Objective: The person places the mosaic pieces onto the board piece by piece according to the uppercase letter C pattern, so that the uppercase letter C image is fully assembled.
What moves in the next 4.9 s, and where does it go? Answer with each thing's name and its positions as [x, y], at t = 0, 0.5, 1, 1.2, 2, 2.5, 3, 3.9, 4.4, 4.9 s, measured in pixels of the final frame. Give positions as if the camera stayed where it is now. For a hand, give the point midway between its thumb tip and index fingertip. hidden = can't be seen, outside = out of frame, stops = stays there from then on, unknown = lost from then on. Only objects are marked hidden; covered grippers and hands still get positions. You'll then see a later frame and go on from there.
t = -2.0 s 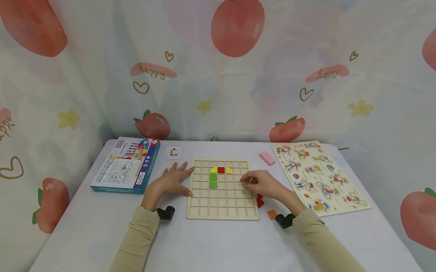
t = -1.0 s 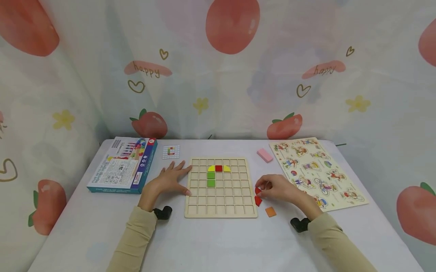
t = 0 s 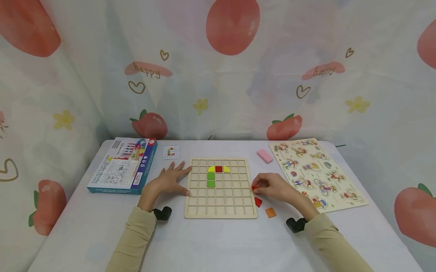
red quarter-circle mosaic piece: [255, 188] [239, 187] [225, 186] [220, 187] [211, 192] stops
right hand: [260, 189] [246, 185] [231, 184] [226, 184] [218, 188] [218, 190] [220, 190] [250, 192] [267, 197] [276, 211]

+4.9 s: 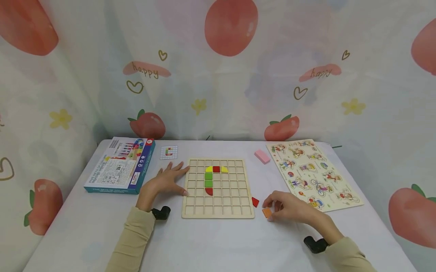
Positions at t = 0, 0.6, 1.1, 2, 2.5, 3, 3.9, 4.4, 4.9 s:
orange square mosaic piece: [267, 212] [264, 211] [248, 201] [226, 191] [218, 191] stops
right hand: [272, 211] [269, 209] [254, 197] [234, 189] [225, 190] [225, 192] [249, 191] [262, 198] [261, 200]

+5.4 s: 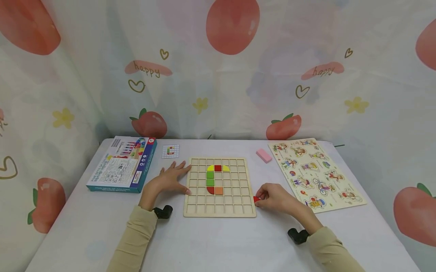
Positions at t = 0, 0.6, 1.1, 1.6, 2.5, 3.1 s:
red quarter-circle mosaic piece: [257, 199] [258, 197] [251, 192] [240, 190] [226, 191] [227, 190]
right hand: [264, 201] [265, 197] [258, 190] [248, 188] [233, 188] [235, 184]

